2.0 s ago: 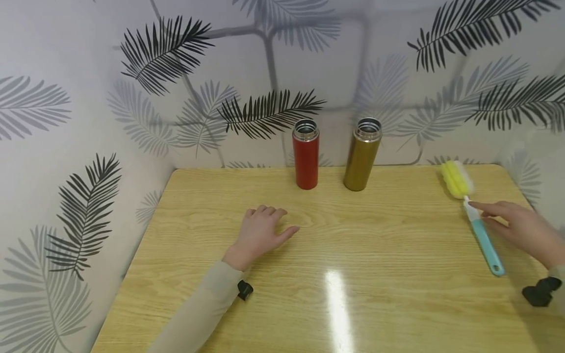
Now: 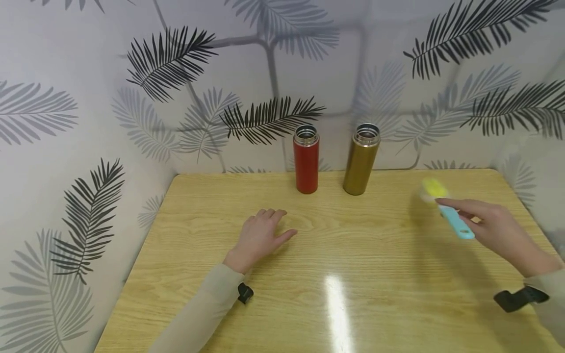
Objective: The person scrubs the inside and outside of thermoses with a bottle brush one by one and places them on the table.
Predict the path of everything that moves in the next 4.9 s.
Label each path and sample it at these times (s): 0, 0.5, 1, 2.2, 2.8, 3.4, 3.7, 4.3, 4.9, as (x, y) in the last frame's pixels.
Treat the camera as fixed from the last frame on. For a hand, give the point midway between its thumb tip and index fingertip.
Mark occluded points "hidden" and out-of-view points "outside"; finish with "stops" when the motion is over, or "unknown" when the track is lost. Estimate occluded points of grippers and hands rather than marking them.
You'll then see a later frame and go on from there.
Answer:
red thermos: (306, 162) (306, 162) (306, 162) (307, 163) (308, 167) (314, 186) (316, 200) (319, 210) (319, 209)
bottle brush with yellow sponge and blue handle: (447, 208) (432, 201) (425, 190) (407, 182) (407, 180) (411, 184) (411, 185) (420, 166) (428, 119)
left hand: (291, 219) (292, 220) (292, 204) (307, 154) (311, 158) (317, 176) (319, 190) (322, 200) (320, 200)
right hand: (433, 206) (417, 200) (410, 188) (401, 181) (404, 177) (408, 176) (409, 175) (420, 156) (444, 109)

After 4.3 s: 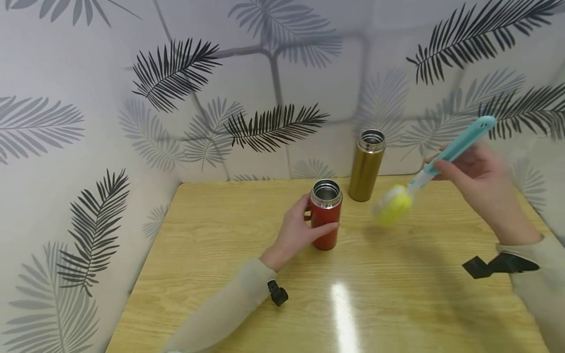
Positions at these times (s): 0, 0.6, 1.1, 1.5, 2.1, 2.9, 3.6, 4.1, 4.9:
red thermos: (325, 217) (325, 216) (325, 218) (325, 218) (325, 218) (321, 211) (316, 201) stops
bottle brush with yellow sponge and blue handle: (430, 172) (444, 125) (408, 125) (386, 127) (372, 130) (386, 126) (381, 138) (378, 145) (372, 156)
left hand: (327, 207) (325, 206) (325, 207) (325, 207) (325, 207) (323, 199) stops
right hand: (427, 161) (451, 113) (413, 112) (388, 114) (373, 110) (397, 102) (390, 119) (388, 126) (382, 138)

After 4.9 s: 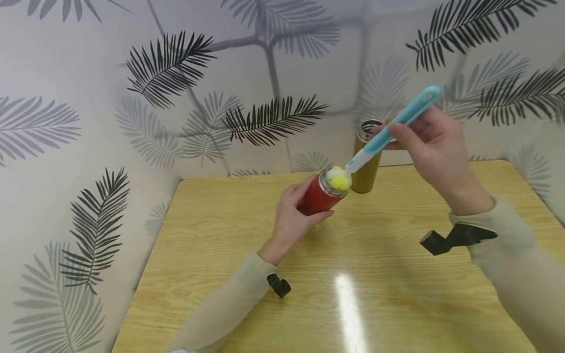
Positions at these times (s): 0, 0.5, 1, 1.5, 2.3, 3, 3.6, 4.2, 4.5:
bottle brush with yellow sponge and blue handle: (372, 148) (368, 154) (364, 159) (345, 175) (347, 178) (348, 179) (361, 166) (343, 184) (356, 173)
right hand: (382, 130) (379, 137) (374, 141) (353, 156) (371, 151) (370, 153) (389, 141) (364, 160) (379, 144)

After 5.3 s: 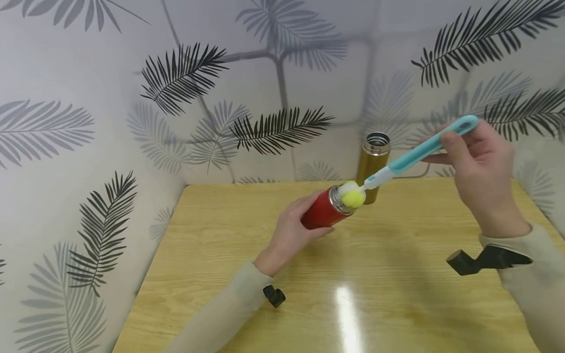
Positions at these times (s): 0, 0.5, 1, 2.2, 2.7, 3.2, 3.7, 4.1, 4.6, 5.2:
red thermos: (322, 211) (322, 208) (324, 208) (318, 205) (318, 206) (319, 206) (318, 206) (315, 204) (312, 200) (306, 197)
bottle brush with yellow sponge and blue handle: (395, 168) (395, 165) (400, 163) hidden (427, 141) (423, 143) (420, 147) (422, 151) (425, 154) (419, 160)
left hand: (328, 208) (325, 205) (327, 206) (318, 203) (318, 204) (318, 204) (318, 204) (315, 202) (312, 199) (308, 196)
right hand: (426, 138) (419, 139) (410, 147) unknown

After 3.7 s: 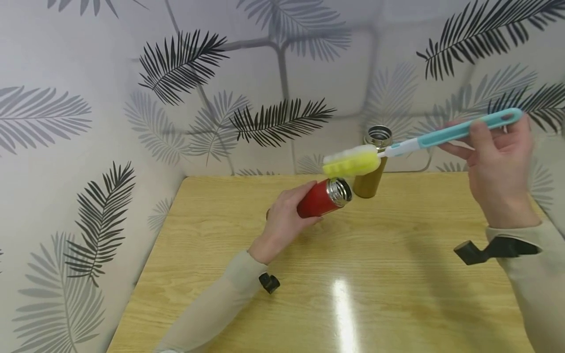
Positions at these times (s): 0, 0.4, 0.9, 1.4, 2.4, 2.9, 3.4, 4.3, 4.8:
red thermos: (319, 200) (315, 198) (312, 194) (306, 191) (316, 197) (316, 196) (305, 195) (317, 208) (311, 203)
bottle brush with yellow sponge and blue handle: (424, 141) (425, 145) (428, 148) (422, 155) (414, 143) (422, 139) (428, 147) (420, 144) (404, 155)
left hand: (318, 198) (315, 196) (313, 193) (308, 190) (315, 196) (317, 196) (310, 188) (312, 189) (307, 185)
right hand: (464, 124) (464, 125) (464, 128) (455, 132) (457, 125) (461, 125) (466, 130) (464, 129) (445, 150)

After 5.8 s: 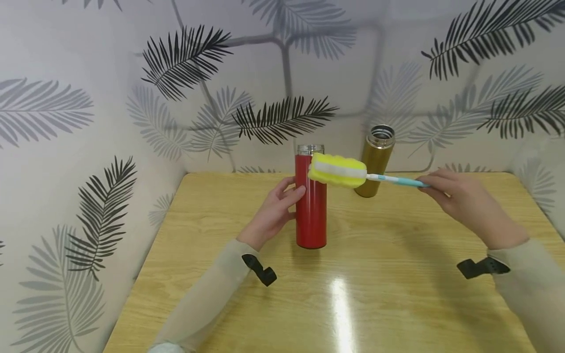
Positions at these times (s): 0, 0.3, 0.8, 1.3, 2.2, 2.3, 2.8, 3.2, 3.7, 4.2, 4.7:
red thermos: (311, 197) (312, 196) (305, 184) (314, 193) (314, 191) (313, 189) (307, 182) (315, 194) (313, 198) (308, 187) (305, 181)
bottle brush with yellow sponge and blue handle: (392, 179) (390, 188) (386, 217) (391, 187) (389, 186) (387, 191) (388, 210) (394, 184) (394, 176) (386, 200) (388, 202)
left hand: (304, 182) (304, 182) (297, 172) (305, 180) (308, 183) (306, 180) (300, 175) (306, 182) (310, 188) (299, 178) (295, 173)
right hand: (409, 187) (405, 193) (403, 208) (408, 190) (404, 191) (402, 194) (404, 204) (409, 188) (407, 183) (401, 199) (403, 201)

